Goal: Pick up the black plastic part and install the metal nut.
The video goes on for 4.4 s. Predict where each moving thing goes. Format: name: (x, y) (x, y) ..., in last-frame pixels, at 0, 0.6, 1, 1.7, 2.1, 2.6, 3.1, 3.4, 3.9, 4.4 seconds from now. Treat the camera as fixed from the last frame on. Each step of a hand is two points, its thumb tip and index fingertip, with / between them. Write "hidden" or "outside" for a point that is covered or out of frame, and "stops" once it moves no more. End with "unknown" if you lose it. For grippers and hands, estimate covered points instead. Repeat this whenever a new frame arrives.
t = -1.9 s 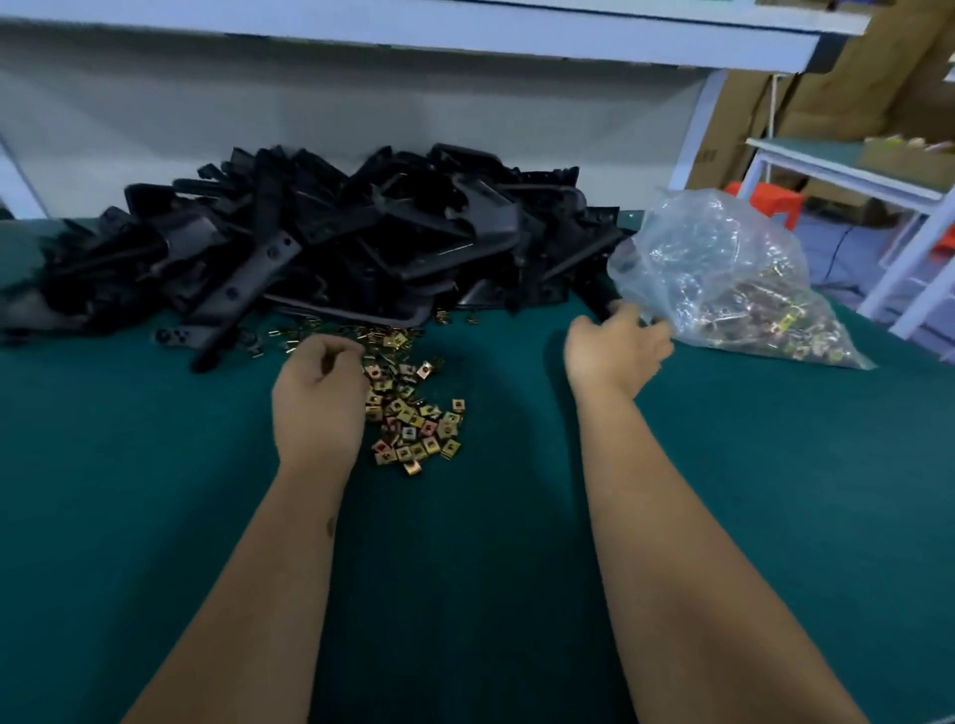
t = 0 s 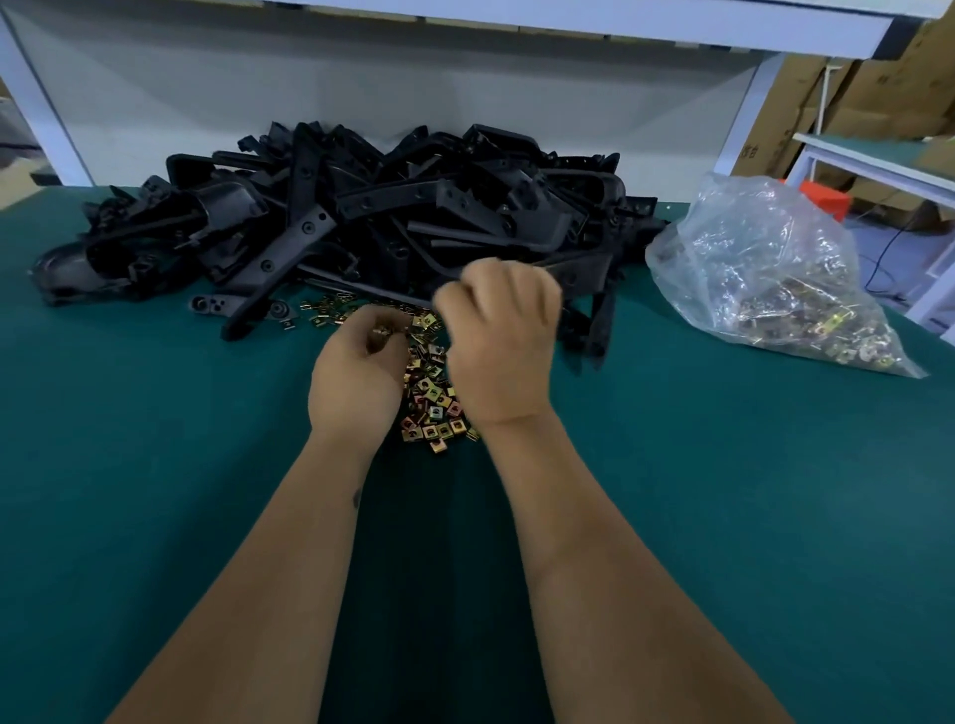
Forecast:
black angled plastic bracket: (564, 284) (402, 271) (296, 262) (317, 293) (350, 306) (345, 313) (343, 314) (344, 315) (347, 316) (353, 315)
brass square clip nut: hidden hidden hidden (450, 335) (444, 308) (450, 292) (438, 294) (439, 294) (444, 290) (446, 305)

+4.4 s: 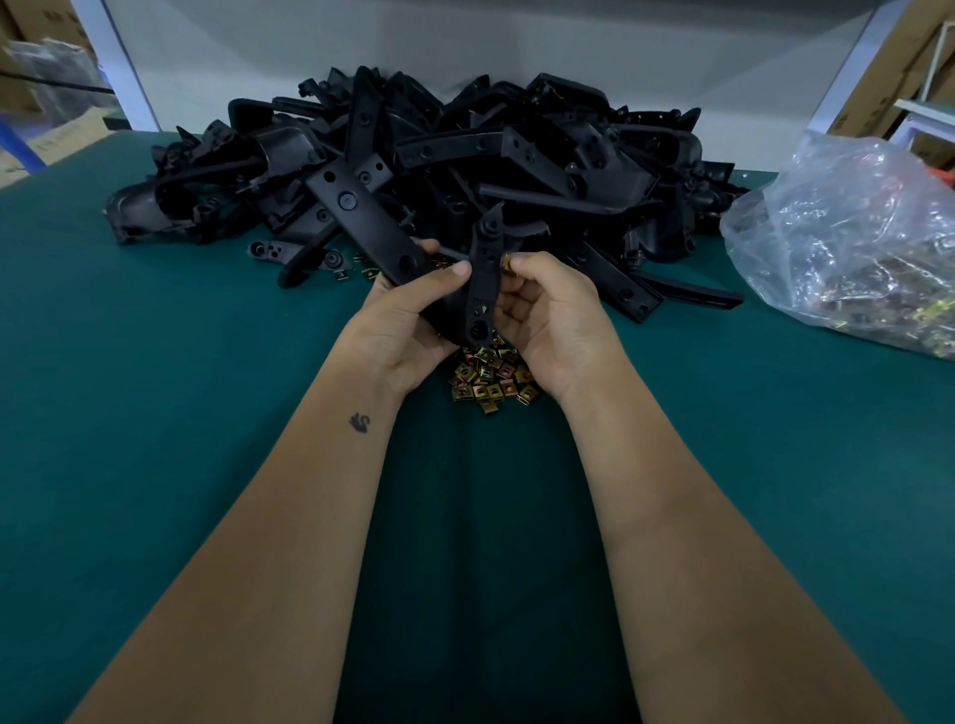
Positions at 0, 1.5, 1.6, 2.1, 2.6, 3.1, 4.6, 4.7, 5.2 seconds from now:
black angled plastic bracket: (410, 266) (410, 259) (395, 252) (378, 257) (380, 257) (376, 259) (390, 256) (384, 252) (378, 243)
brass square clip nut: (506, 261) (491, 252) (479, 240) (458, 239) (459, 240) (451, 237) (454, 244) (449, 238) (457, 223)
brass square clip nut: hidden hidden hidden (484, 316) (505, 280) (513, 266) (491, 265) (487, 263) (473, 265)
left hand: (473, 274)/(444, 249) (468, 273)/(458, 250) (447, 281)/(440, 250) (424, 299)/(412, 258) (426, 299)/(416, 256) (420, 289)/(392, 254) (420, 245)/(420, 226) (417, 242)/(415, 220) (425, 267)/(420, 212)
right hand: (506, 263)/(498, 264) (491, 255)/(483, 252) (507, 255)/(494, 247) (492, 317)/(481, 303) (501, 285)/(500, 271) (527, 268)/(504, 252) (497, 269)/(488, 255) (490, 264)/(483, 263) (479, 255)/(474, 277)

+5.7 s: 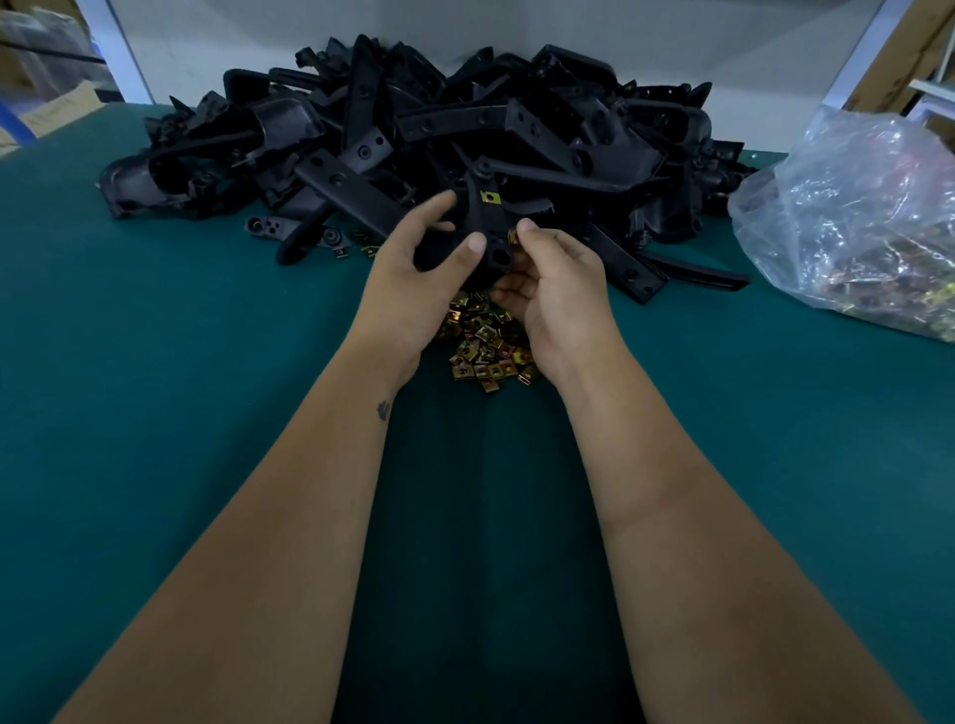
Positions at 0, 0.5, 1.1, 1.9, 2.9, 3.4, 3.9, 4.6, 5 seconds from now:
black angled plastic bracket: (406, 227) (401, 224) (391, 222) (390, 221) (385, 218) (388, 222) (392, 226) (388, 227) (456, 248)
brass square clip nut: (491, 197) (489, 192) (479, 186) (481, 188) (478, 186) (476, 191) (482, 197) (479, 191) (512, 182)
brass square clip nut: (513, 236) (515, 236) (509, 235) (503, 237) (501, 237) (500, 237) (498, 244) (499, 237) (539, 217)
left hand: (477, 234)/(460, 194) (483, 240)/(479, 207) (474, 235)/(470, 201) (479, 235)/(467, 196) (473, 239)/(462, 203) (456, 247)/(458, 202) (464, 249)/(462, 205) (464, 245)/(462, 201) (421, 232)/(364, 175)
right hand: (516, 226)/(508, 246) (515, 230)/(505, 240) (511, 225)/(490, 237) (504, 221)/(502, 258) (485, 230)/(497, 258) (460, 245)/(471, 247) (471, 237)/(474, 270) (471, 238)/(491, 243) (511, 221)/(528, 224)

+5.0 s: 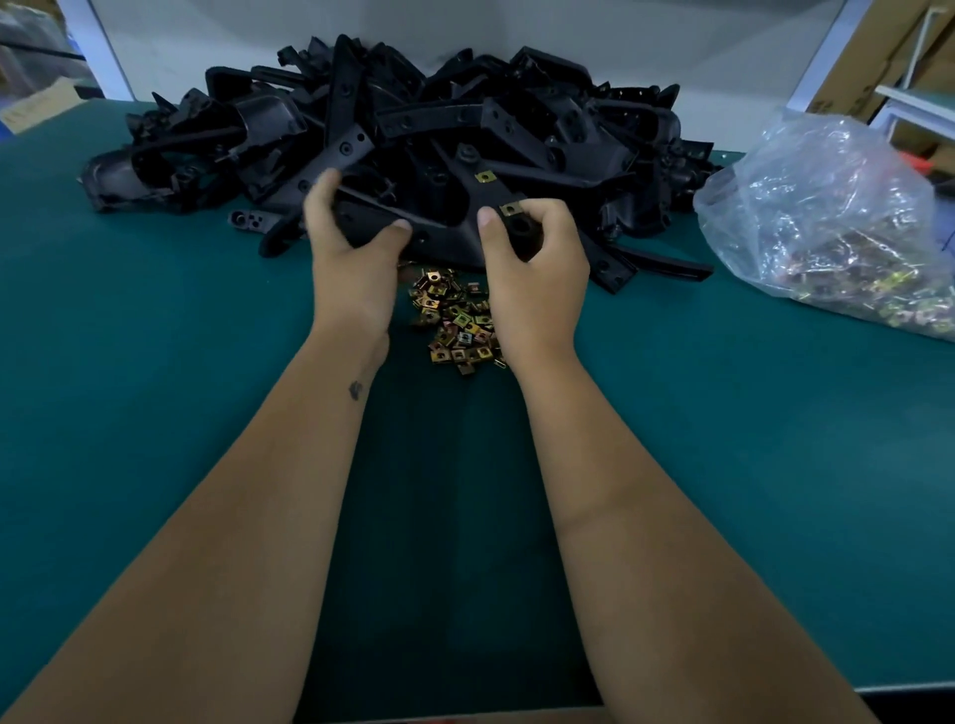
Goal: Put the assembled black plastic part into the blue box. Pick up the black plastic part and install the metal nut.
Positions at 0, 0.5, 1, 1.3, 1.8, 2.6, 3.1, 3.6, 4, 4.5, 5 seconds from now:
black angled plastic bracket: (433, 239) (613, 263) outside outside outside hidden hidden hidden hidden hidden hidden
brass square clip nut: (485, 176) (703, 181) outside outside hidden hidden hidden hidden hidden hidden hidden
brass square clip nut: (510, 209) (734, 229) outside outside hidden hidden hidden hidden hidden hidden hidden
black angled plastic bracket: (592, 258) (592, 258) (592, 258) (592, 258) (592, 258) (592, 258) (590, 235) (659, 146) (544, 157) (457, 199) (485, 217)
left hand: (399, 223)/(344, 169) (563, 235)/(431, 190) outside outside outside (428, 251)/(449, 270) (449, 247)/(440, 279) (402, 225)/(419, 288) (424, 260)/(435, 243) (294, 196)/(398, 192) (424, 256)/(434, 221)
right hand: (484, 212)/(500, 216) (646, 271)/(658, 270) outside outside outside (591, 290)/(633, 249) (628, 242)/(622, 253) (684, 253)/(679, 245) (576, 226)/(578, 210) (527, 239)/(528, 215) (558, 233)/(618, 153)

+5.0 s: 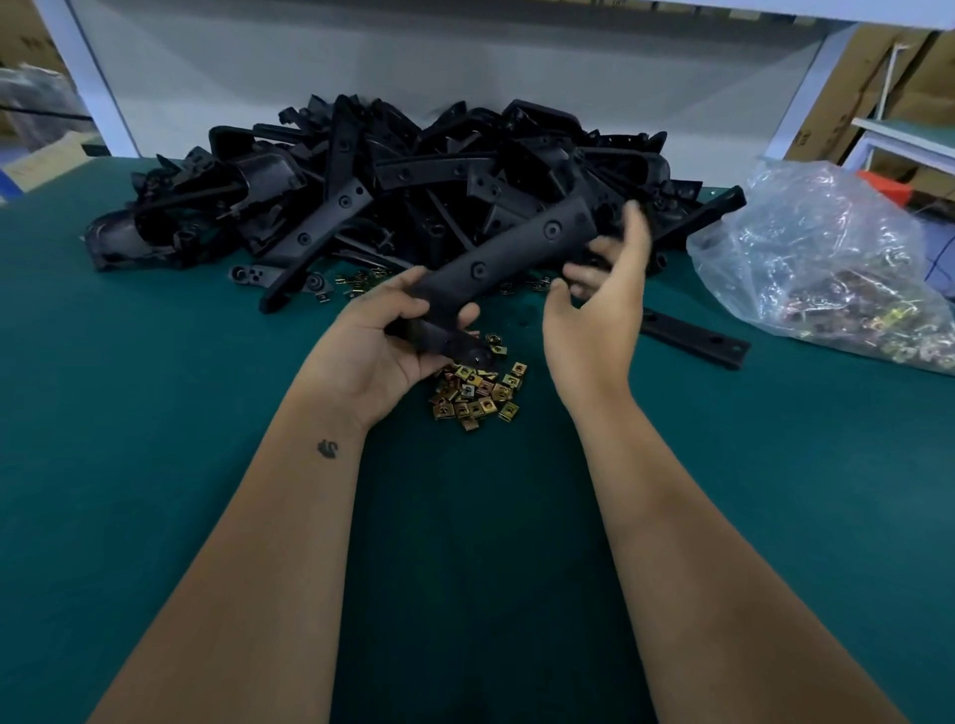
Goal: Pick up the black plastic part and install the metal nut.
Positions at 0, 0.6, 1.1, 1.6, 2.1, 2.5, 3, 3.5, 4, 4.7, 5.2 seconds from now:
black angled plastic bracket: (485, 269) (435, 257) (497, 282) (348, 267) (353, 281) (346, 281) (354, 282) (369, 276) (381, 273) (364, 272) (450, 257)
brass square clip nut: hidden hidden hidden hidden hidden hidden (452, 332) (498, 285) (485, 279) (460, 276) (473, 277)
left hand: (425, 310)/(434, 274) (297, 251)/(397, 239) (473, 329)/(489, 319) (392, 294)/(387, 275) (408, 305)/(385, 275) (400, 289)/(371, 278) (409, 285)/(386, 268) (424, 289)/(399, 269) (474, 300)/(396, 261) (451, 273)/(359, 252) (439, 313)/(480, 300)
right hand: (558, 283)/(614, 206) (522, 273)/(531, 258) (562, 242)/(591, 199) (471, 335)/(469, 332) (451, 350)/(453, 356) (431, 348)/(444, 333) (448, 333)/(451, 335) (488, 293)/(493, 280) (490, 279)/(488, 277) (470, 278)/(468, 277) (481, 289)/(477, 280)

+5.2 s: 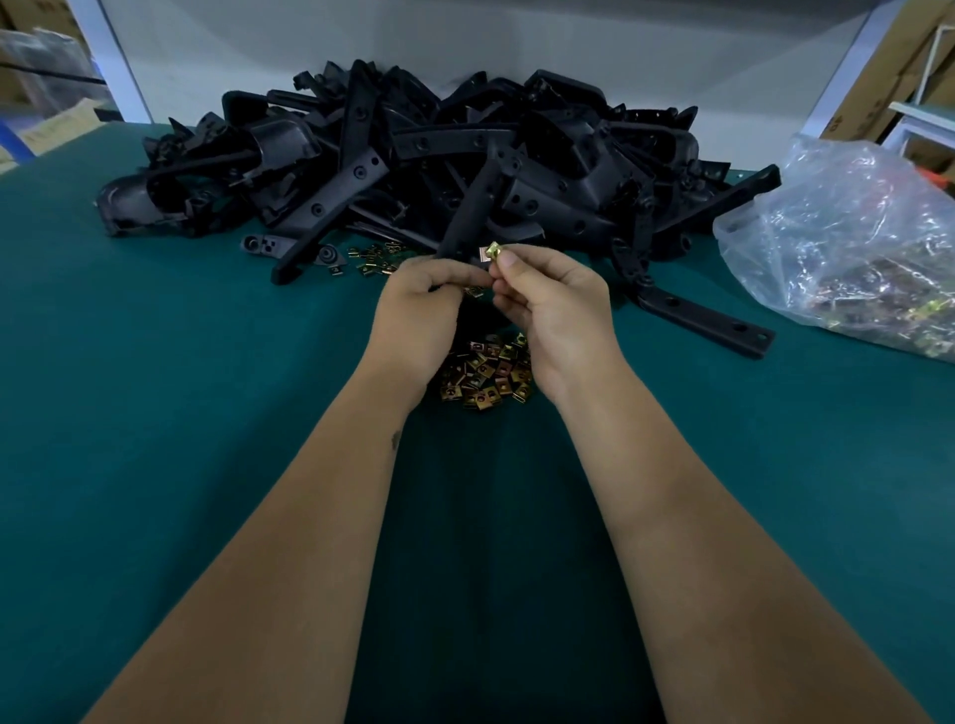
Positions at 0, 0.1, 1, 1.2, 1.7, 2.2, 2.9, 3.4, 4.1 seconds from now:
black angled plastic bracket: (467, 231) (472, 231) (475, 230) (480, 229) (387, 228) (369, 238) (401, 240) (409, 241) (423, 238)
copper-tinted square clip nut: hidden hidden hidden hidden hidden (476, 340) (508, 255) stops
left hand: (455, 289)/(498, 277) (466, 271)/(497, 271) (451, 256)/(472, 266) (459, 252)/(481, 260) (389, 255)/(386, 245) (414, 284)/(396, 244) (458, 247)/(442, 231) (465, 251)/(444, 235) (484, 264)/(451, 237)
right hand: (500, 265)/(495, 255) (498, 266)/(494, 256) (480, 267)/(477, 259) (488, 266)/(482, 255) (514, 307)/(488, 301) (472, 343)/(468, 335) (515, 254)/(505, 243) (508, 260)/(506, 244) (512, 258)/(513, 239)

